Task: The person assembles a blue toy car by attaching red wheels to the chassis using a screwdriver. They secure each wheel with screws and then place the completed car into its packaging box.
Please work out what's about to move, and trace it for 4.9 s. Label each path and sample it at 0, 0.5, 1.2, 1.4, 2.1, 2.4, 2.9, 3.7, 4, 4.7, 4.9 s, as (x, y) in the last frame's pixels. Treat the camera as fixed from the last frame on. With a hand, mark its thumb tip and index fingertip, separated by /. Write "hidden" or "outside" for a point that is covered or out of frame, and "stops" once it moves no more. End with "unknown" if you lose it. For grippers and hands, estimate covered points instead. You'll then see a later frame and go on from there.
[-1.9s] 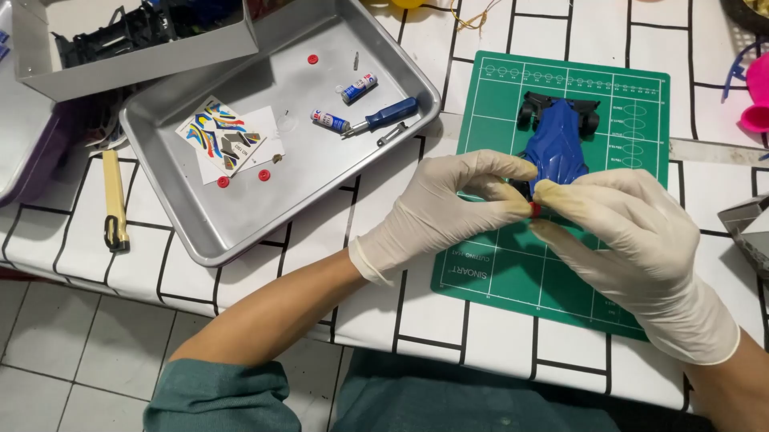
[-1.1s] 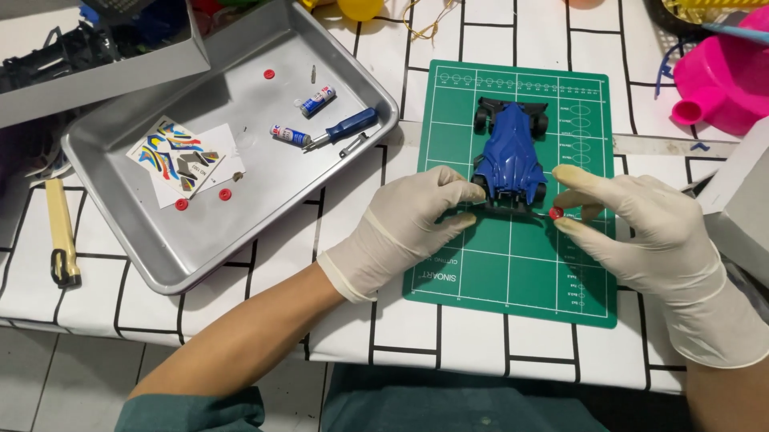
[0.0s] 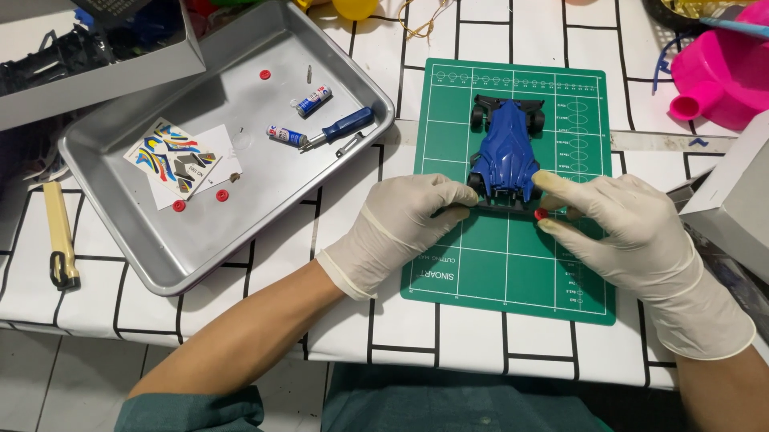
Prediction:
small red wheel: (222, 196) (222, 196) (222, 196) (222, 196) (222, 196) (222, 196) (308, 200) (483, 209) (478, 205) (473, 205) (469, 206)
left hand: (467, 211)/(474, 200) (468, 210)/(475, 200) (467, 210)/(475, 196) (466, 211)/(474, 195) (471, 205)/(471, 185) (378, 152)/(358, 161) (224, 203)/(224, 193) (481, 205)/(487, 184) (475, 205)/(478, 186) (457, 194)/(470, 170) (446, 191)/(462, 160)
right hand: (542, 217)/(539, 178) (538, 220)/(534, 205) (537, 221)/(535, 206) (538, 223)/(535, 203) (546, 221)/(548, 196) (562, 213)/(564, 189) (561, 211)/(560, 185) (522, 211)/(521, 180) (481, 209)/(484, 179) (480, 200)/(470, 174) (473, 199)/(466, 173)

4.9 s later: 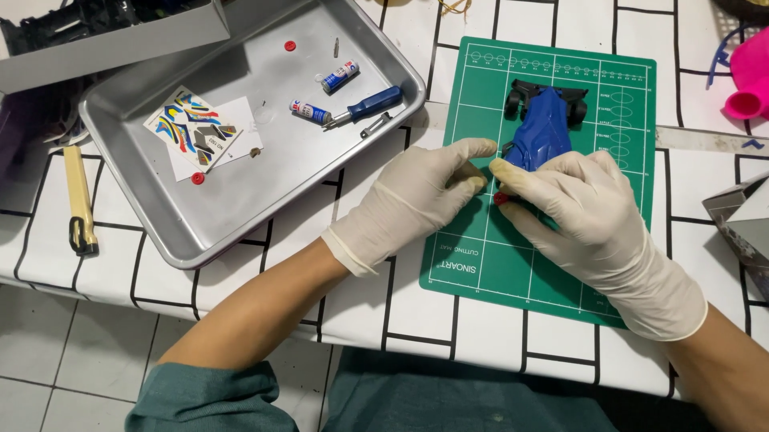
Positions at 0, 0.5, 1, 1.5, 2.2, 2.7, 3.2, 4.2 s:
left hand: (474, 181)/(494, 148) (484, 180)/(498, 150) (488, 180)/(500, 151) (487, 179)/(500, 151) (484, 180)/(500, 154) (488, 180)/(501, 154) (487, 181)/(504, 162) (493, 192)/(485, 195)
right hand: (503, 190)/(501, 163) (500, 188)/(497, 161) (501, 187)/(494, 158) (502, 187)/(494, 160) (504, 186)/(489, 164) (506, 175)/(494, 158) (512, 176)/(499, 156) (501, 176)/(490, 158)

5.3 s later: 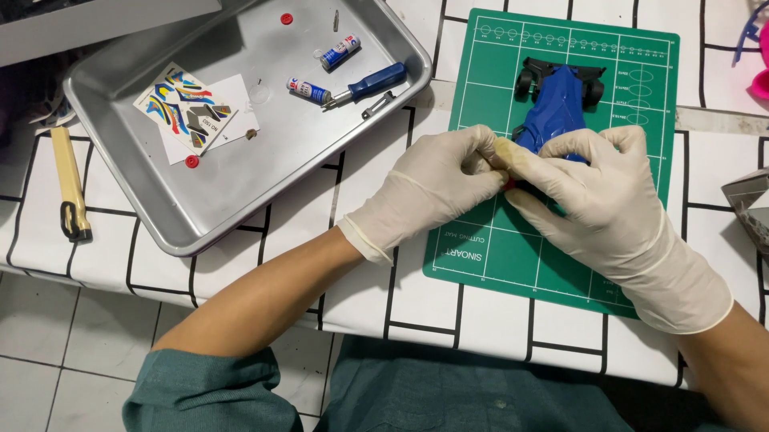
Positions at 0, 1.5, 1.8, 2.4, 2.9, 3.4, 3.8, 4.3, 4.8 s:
small red wheel: (192, 161) (192, 161) (192, 161) hidden hidden hidden (627, 46) (632, 51) (628, 65)
left hand: (503, 176)/(498, 171) (502, 163)/(495, 165) (451, 136)/(456, 117) (188, 172)/(186, 156) (175, 146)/(169, 118) (618, 41)/(649, 11) (624, 44)/(642, 18) (623, 45)/(633, 23) (600, 42)/(616, 22)
right hand: (508, 169)/(499, 141) (507, 179)/(506, 145) (558, 161)/(560, 138) (581, 156)/(584, 131) (634, 134)/(640, 97) (674, 55)/(705, 5) (635, 53)/outside (633, 53)/outside (627, 70)/(656, 12)

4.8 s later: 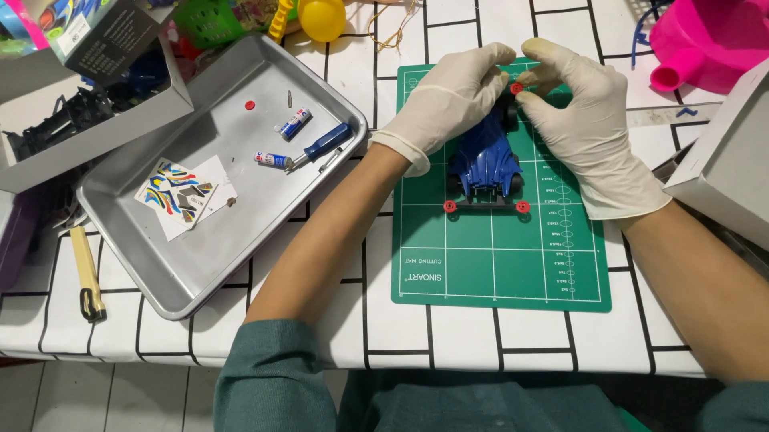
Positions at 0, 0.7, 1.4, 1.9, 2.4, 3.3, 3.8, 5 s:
left hand: (501, 72)/(513, 53) (495, 99)/(518, 69) (497, 105)/(515, 64) (500, 106)/(515, 63) (499, 106)/(516, 64) (501, 109)/(517, 66) (505, 114)/(520, 69) (510, 93)/(516, 57)
right hand: (522, 91)/(523, 45) (520, 93)/(512, 63) (523, 99)/(513, 65) (521, 98)/(513, 70) (531, 85)/(518, 75) (520, 91)/(515, 80) stops

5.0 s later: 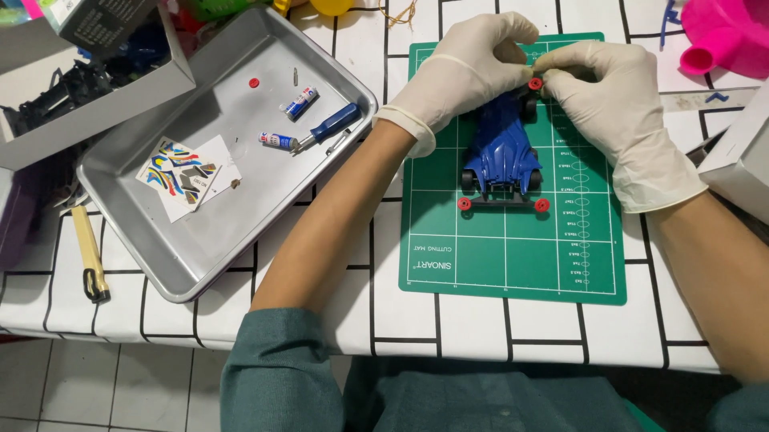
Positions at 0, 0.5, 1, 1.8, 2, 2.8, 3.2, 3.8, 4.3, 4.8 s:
small red wheel: (254, 83) hidden hidden (478, 47) (468, 51) (460, 56) (462, 54) (463, 64) (457, 82) (459, 87)
left hand: (527, 74)/(535, 36) (282, 31)/(286, 41) (244, 85)/(263, 81) (484, 46)/(481, 27) (475, 48)/(469, 33) (461, 55)/(463, 40) (463, 52)/(459, 38) (460, 66)/(460, 43) (443, 37)/(453, 49) (443, 42)/(450, 58)
right hand: (548, 76)/(536, 63) (559, 63)/(545, 54) (556, 63)/(544, 55) (547, 38)/(541, 8) (486, 53)/(475, 22) (463, 56)/(461, 41) (468, 51)/(462, 41) (461, 72)/(455, 49) (469, 83)/(444, 56) (470, 91)/(449, 71)

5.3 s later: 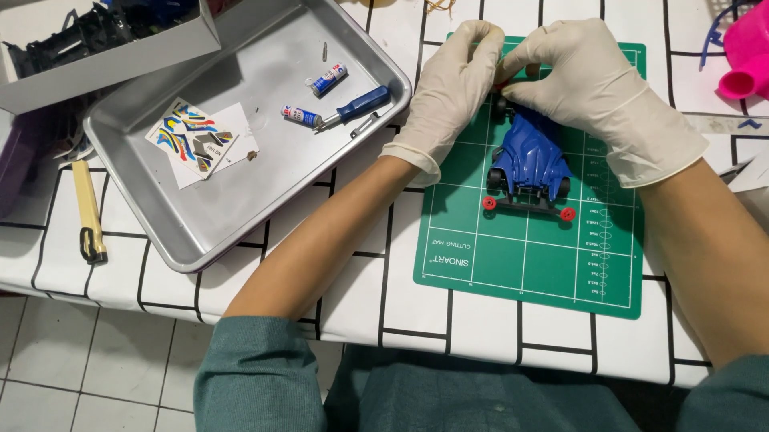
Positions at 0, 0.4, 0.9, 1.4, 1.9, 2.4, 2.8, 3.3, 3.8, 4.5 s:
blue-handled screwdriver: (356, 108) (356, 108) (356, 108) (356, 108) (356, 108) (356, 108) (356, 108) (357, 111) (350, 114) (404, 40)
right hand: (504, 92)/(497, 73) (511, 85)/(497, 74) (503, 90)/(499, 74) (506, 90)/(495, 72) (505, 90)/(498, 73) (510, 87)/(504, 69) (510, 63)/(502, 44) (369, 117)/(358, 104) (362, 110)/(349, 108) (411, 49)/(384, 26)

